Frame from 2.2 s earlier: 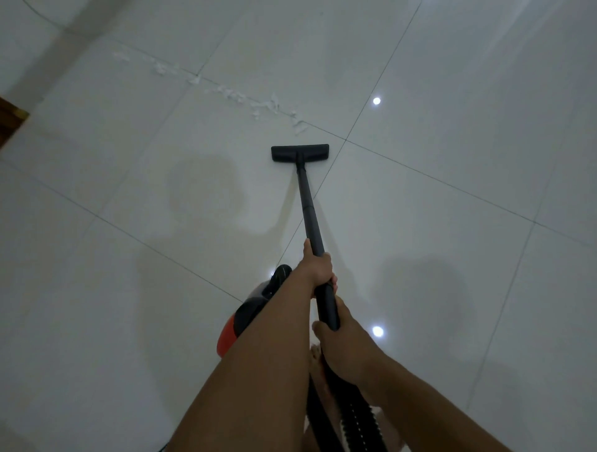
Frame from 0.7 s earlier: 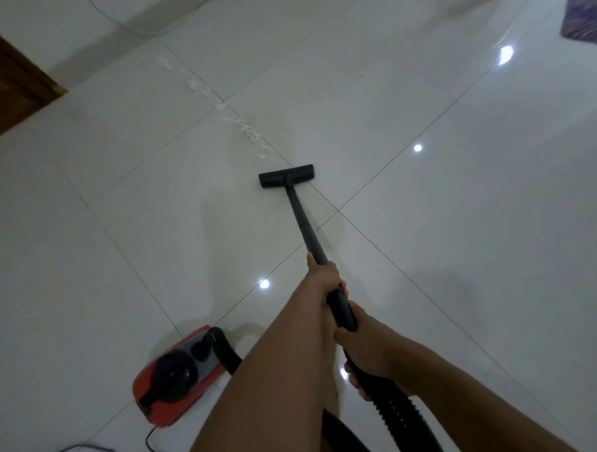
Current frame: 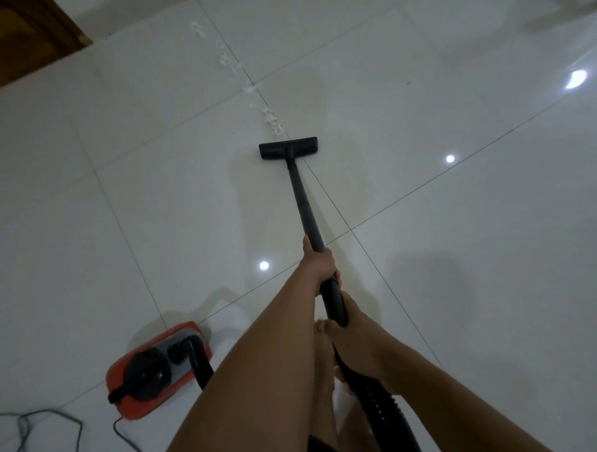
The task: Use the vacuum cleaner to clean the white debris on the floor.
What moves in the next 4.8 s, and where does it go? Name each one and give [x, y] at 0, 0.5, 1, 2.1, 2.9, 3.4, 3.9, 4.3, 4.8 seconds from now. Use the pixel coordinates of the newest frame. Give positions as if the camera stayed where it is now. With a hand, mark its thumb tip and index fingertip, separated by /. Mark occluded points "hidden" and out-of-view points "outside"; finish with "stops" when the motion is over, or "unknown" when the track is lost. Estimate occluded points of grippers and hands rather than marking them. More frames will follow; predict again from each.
black vacuum wand with hose and floor nozzle: [309, 220] [327, 210] [374, 233] [357, 215] [341, 203] [323, 192] [316, 171] [311, 166] [300, 130]
left hand: [327, 253]/[306, 235] [342, 241]/[319, 226] [391, 265]/[360, 248] [372, 236]/[342, 226] [357, 225]/[331, 215] [340, 218]/[318, 208] [337, 200]/[314, 191] [333, 196]/[313, 188] [321, 156]/[301, 151]
right hand: [324, 321]/[332, 289] [350, 306]/[347, 279] [430, 336]/[416, 307] [405, 293]/[395, 258] [385, 278]/[377, 248] [358, 270]/[356, 242] [350, 244]/[353, 217] [349, 238]/[353, 214] [332, 189]/[335, 170]

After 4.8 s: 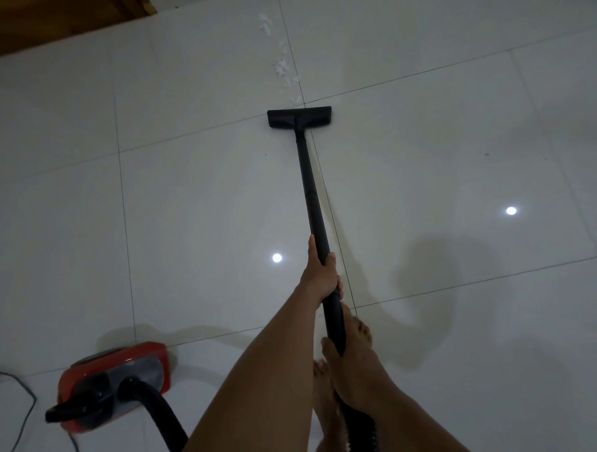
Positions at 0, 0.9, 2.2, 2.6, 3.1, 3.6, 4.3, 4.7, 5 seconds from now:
black vacuum wand with hose and floor nozzle: [315, 220] [310, 219] [305, 118] [304, 102] [296, 57] [281, 14] outside [269, 17] [278, 34]
left hand: [333, 254]/[313, 234] [325, 248]/[306, 227] [320, 152]/[300, 141] [321, 139]/[299, 131] [314, 99]/[294, 94] [301, 54]/[284, 51] [288, 36]/[271, 32] [287, 58]/[271, 54] [298, 76]/[279, 73]
right hand: [320, 331]/[338, 292] [319, 325]/[331, 294] [313, 199]/[322, 178] [318, 187]/[333, 143] [307, 128]/[321, 82] [288, 77]/[300, 57] [274, 60]/[287, 47] [273, 73]/[284, 65] [284, 91]/[297, 83]

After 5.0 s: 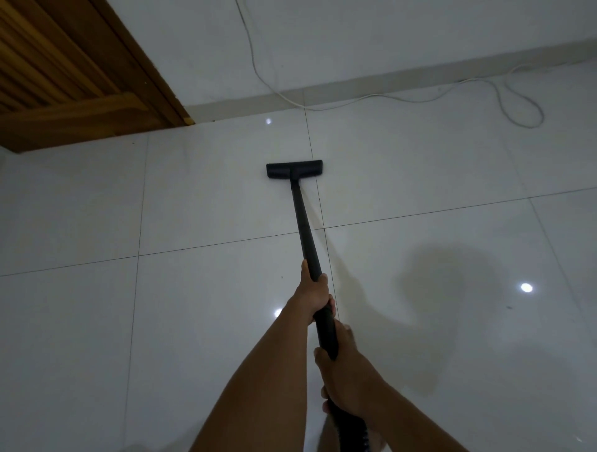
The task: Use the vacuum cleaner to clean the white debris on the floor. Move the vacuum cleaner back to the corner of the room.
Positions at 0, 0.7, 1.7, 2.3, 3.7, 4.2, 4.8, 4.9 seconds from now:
black vacuum wand with hose and floor nozzle: [309, 247] [291, 278] outside outside outside outside outside outside
left hand: [324, 278]/[305, 261] [287, 290]/[290, 271] outside outside outside outside stops
right hand: [312, 347]/[325, 316] [280, 409]/[288, 372] unknown

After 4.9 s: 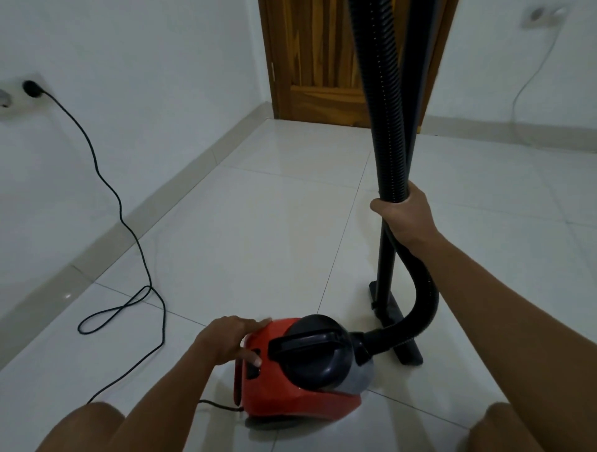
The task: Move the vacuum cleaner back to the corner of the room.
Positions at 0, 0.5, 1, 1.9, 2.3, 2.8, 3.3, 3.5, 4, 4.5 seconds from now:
black vacuum wand with hose and floor nozzle: [398, 182] [389, 191] [407, 194] outside outside outside outside outside outside [267, 29]
red and black vacuum cleaner canister: [303, 368] [303, 368] [309, 376] [237, 204] [205, 56] outside [234, 12] [234, 14] [246, 56] [254, 101]
left hand: [263, 363]/[270, 316] [256, 363]/[266, 316] [360, 353]/[335, 351] [307, 73]/[277, 109] outside outside outside outside [249, 23]/[244, 35] [258, 75]/[254, 84]
right hand: [373, 205]/[386, 199] [364, 206]/[379, 199] [379, 205]/[390, 196] outside outside outside outside outside outside [262, 30]/[267, 31]

